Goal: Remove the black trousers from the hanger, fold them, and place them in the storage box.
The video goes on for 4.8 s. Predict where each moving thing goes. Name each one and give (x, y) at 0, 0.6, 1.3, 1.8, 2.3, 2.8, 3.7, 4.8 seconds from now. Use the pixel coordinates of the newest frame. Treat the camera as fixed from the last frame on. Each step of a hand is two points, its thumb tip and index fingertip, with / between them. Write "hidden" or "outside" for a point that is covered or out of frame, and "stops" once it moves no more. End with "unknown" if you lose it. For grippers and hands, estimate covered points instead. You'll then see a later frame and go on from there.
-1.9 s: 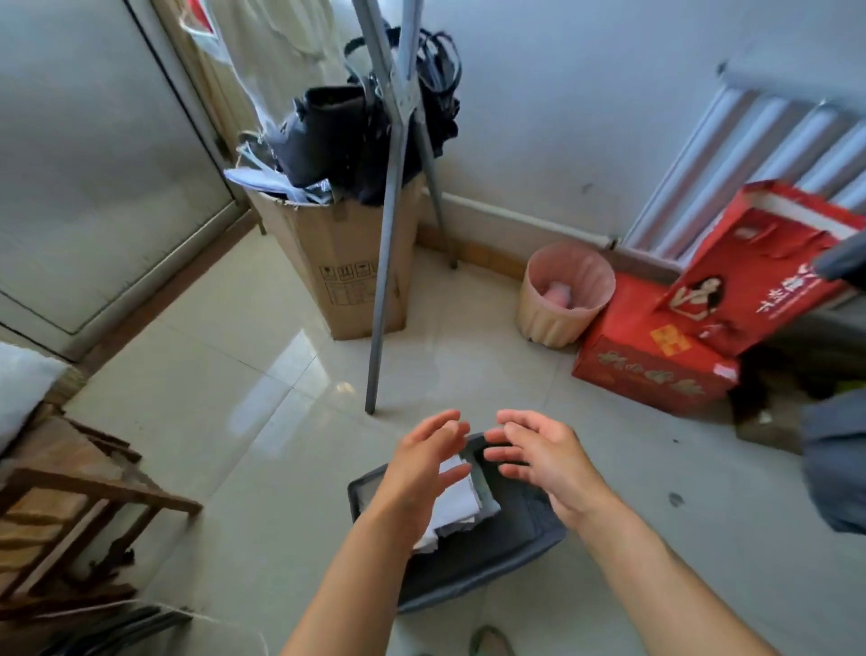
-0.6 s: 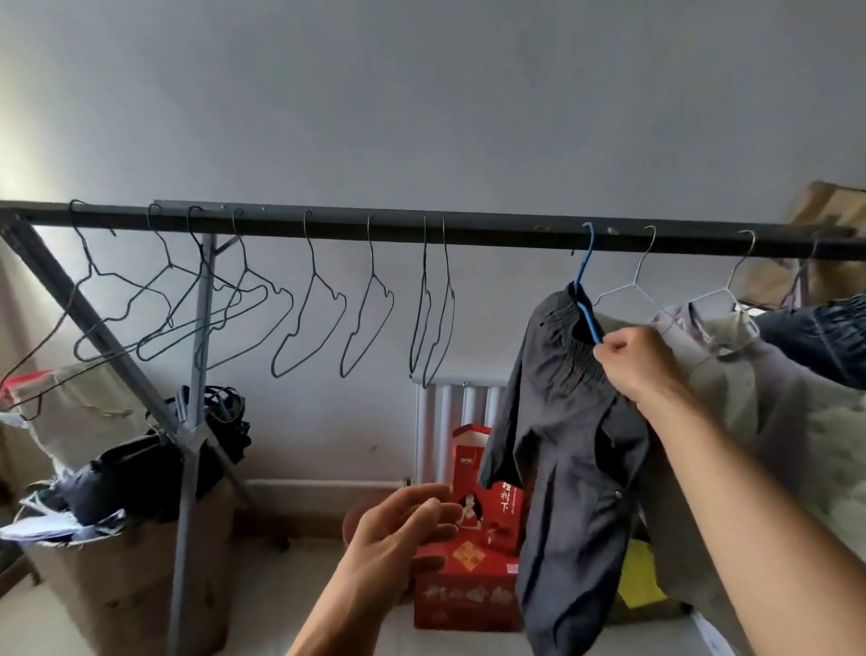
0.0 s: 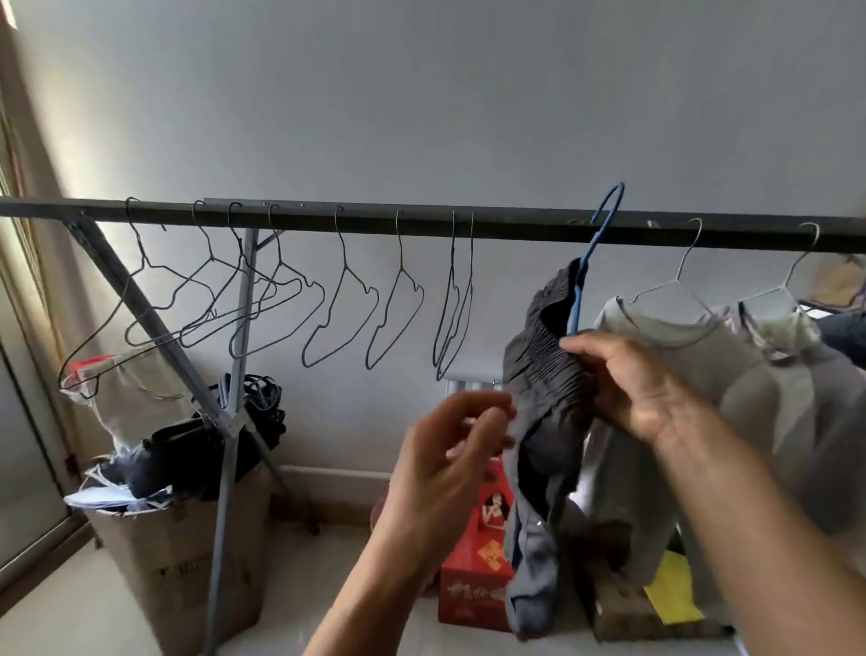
black trousers: (544, 440) (484, 570) (464, 557) (401, 598) (364, 551) (365, 567) (354, 567) (360, 595)
blue plastic hanger: (579, 291) (524, 388) (497, 406) (561, 397) (556, 318) (519, 360) stops
left hand: (507, 411)/(517, 403) (478, 484)/(499, 456) (414, 525)/(375, 515) (421, 488)/(401, 485) (359, 460)/(341, 457) (327, 430)/(304, 434) (209, 408)/(197, 394) (278, 441)/(240, 466)
right hand: (552, 346)/(545, 347) (474, 414)/(483, 429) (508, 384)/(518, 397) (532, 327)/(556, 350) (555, 303)/(545, 303) (512, 329)/(526, 319) (409, 389)/(430, 374) (354, 416)/(343, 417)

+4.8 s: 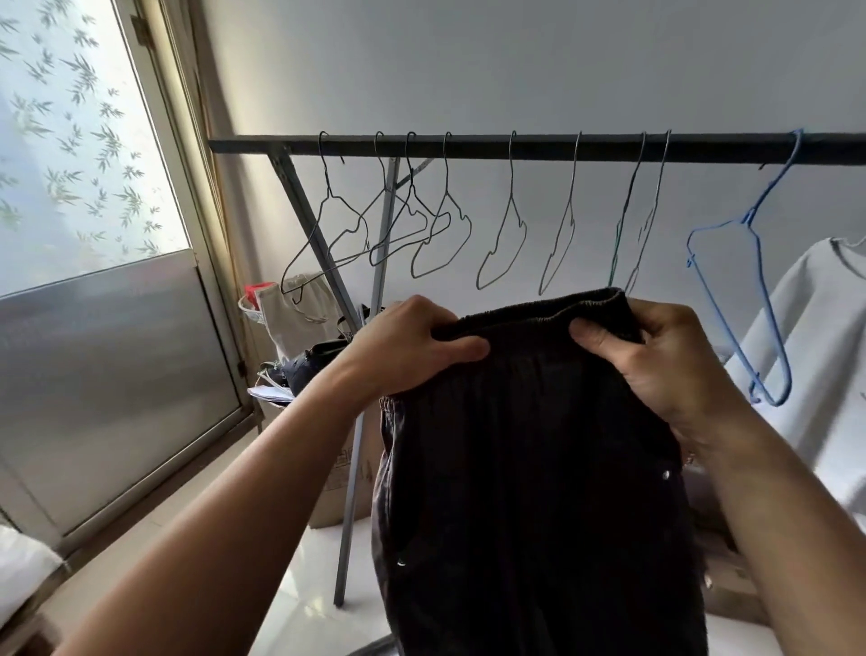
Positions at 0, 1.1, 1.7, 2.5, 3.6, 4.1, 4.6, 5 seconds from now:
black trousers: (534, 487) (486, 488) (496, 474) (541, 473) (533, 474) (509, 502) (506, 493) (498, 482)
left hand: (489, 341)/(451, 359) (488, 382)/(472, 362) (444, 319)/(464, 327) (426, 402)/(481, 450) (417, 397)/(427, 407) (409, 372)/(425, 365) (409, 371)/(416, 338) (400, 370)/(401, 363)
right hand: (568, 323)/(562, 321) (527, 345)/(514, 327) (557, 412)/(529, 392) (604, 345)/(580, 334) (631, 359)/(614, 356) (572, 425)/(555, 393) (583, 388)/(575, 358) (584, 385)/(584, 383)

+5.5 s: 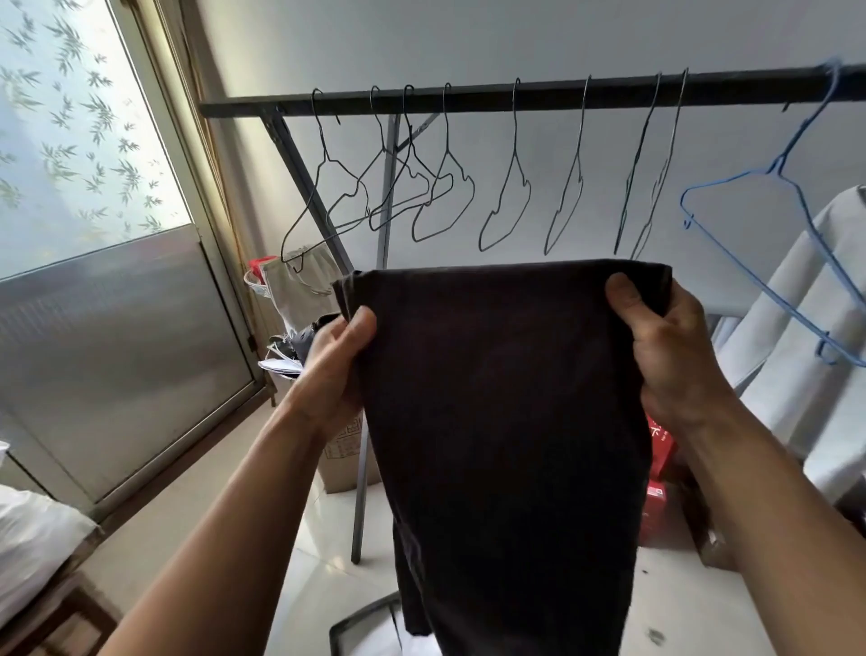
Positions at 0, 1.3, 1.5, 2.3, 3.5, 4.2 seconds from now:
black trousers: (507, 446) (512, 466) (509, 504) (513, 489) (418, 451) (384, 442)
left hand: (392, 311)/(409, 318) (428, 396)/(434, 378) (428, 393)/(434, 385) (436, 421)/(442, 366) (328, 357)/(363, 381) (339, 435)/(344, 434)
right hand: (608, 272)/(596, 276) (593, 350)/(568, 341) (556, 430)/(547, 399) (567, 438)/(563, 380) (485, 418)/(473, 413) (433, 437)/(432, 428)

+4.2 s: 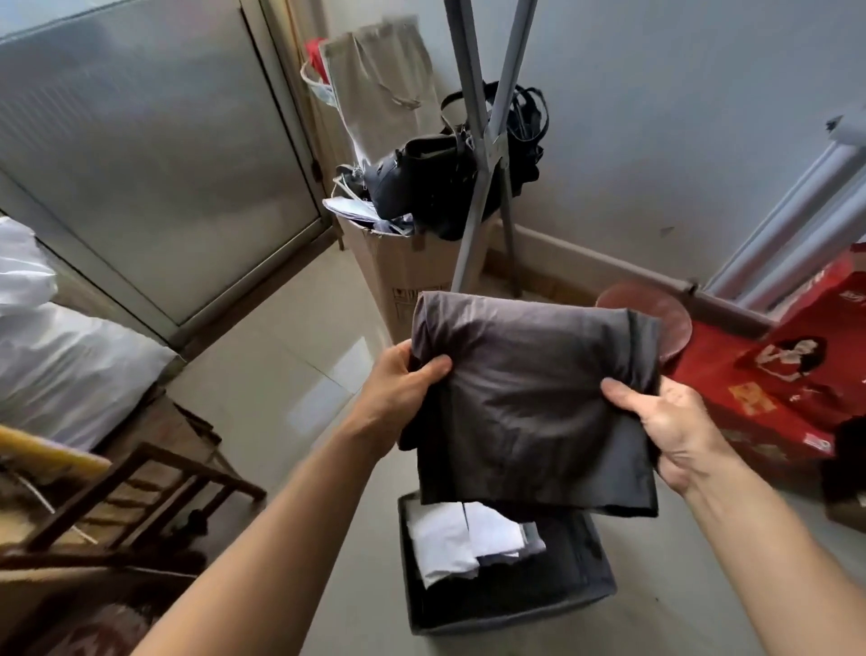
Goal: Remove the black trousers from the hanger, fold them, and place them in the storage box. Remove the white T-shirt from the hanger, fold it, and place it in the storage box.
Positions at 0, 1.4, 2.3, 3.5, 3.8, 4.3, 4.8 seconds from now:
black trousers: (534, 403) (465, 533) (480, 533) (480, 533) (480, 533) hidden hidden
left hand: (446, 361)/(454, 359) (425, 537)/(416, 528) (461, 549)/(451, 526) (608, 410)/(632, 400) outside unknown
right hand: (601, 387)/(600, 372) (500, 523)/(512, 507) (509, 542)/(511, 514) outside/(855, 509) outside unknown

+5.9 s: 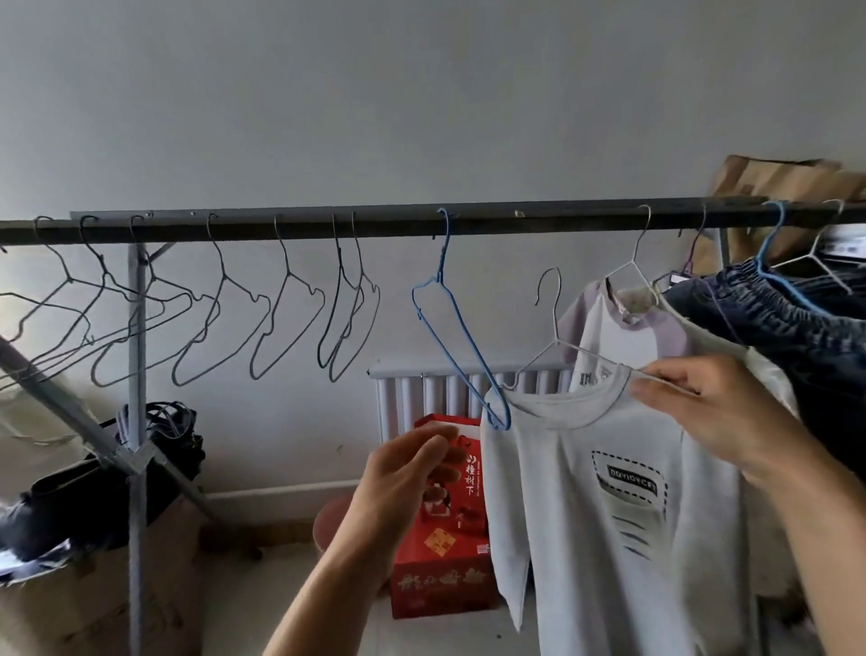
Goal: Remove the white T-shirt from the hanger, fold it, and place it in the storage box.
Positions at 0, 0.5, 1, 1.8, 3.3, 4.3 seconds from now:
white long-sleeved T-shirt: (616, 507) (654, 580) (567, 590) (495, 570) (337, 505) (245, 595)
white wire hanger: (562, 358) (595, 409) (599, 424) (654, 335) (436, 311) (386, 331)
left hand: (442, 437)/(460, 434) (459, 460)/(477, 457) (420, 437)/(446, 469) (418, 448)/(425, 465) (365, 386)/(362, 402) (151, 401)/(155, 409)
right hand: (619, 391)/(628, 401) (735, 455)/(697, 432) (634, 430)/(616, 446) (684, 395)/(670, 403) (429, 274)/(432, 289) (307, 538)/(324, 533)

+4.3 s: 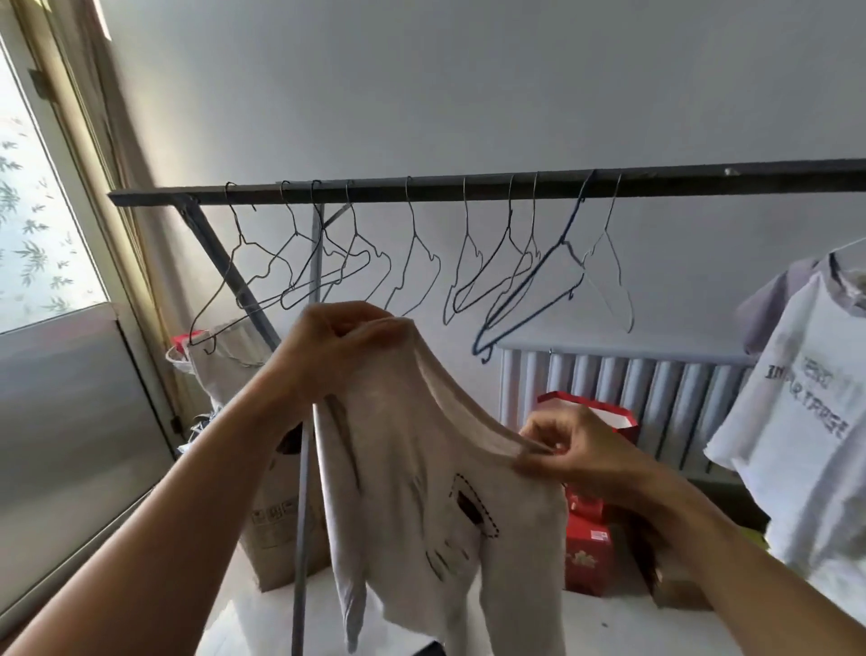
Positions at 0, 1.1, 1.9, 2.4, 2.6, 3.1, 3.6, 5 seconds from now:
white long-sleeved T-shirt: (433, 500) (459, 542) (464, 494) (447, 507) (461, 497) (456, 493) (413, 462) (431, 486)
left hand: (404, 322)/(405, 330) (448, 390)/(449, 417) (452, 396)/(451, 394) (475, 397)/(467, 389) (455, 371)/(457, 380) (475, 358)/(467, 371) (436, 314)/(438, 327) (443, 270)/(441, 323)
right hand: (505, 461)/(517, 461) (467, 391)/(467, 415) (486, 373)/(493, 380) (489, 360)/(486, 372) (486, 354)/(487, 364) (495, 394)/(489, 378) (491, 434)/(502, 397) (445, 422)/(455, 389)

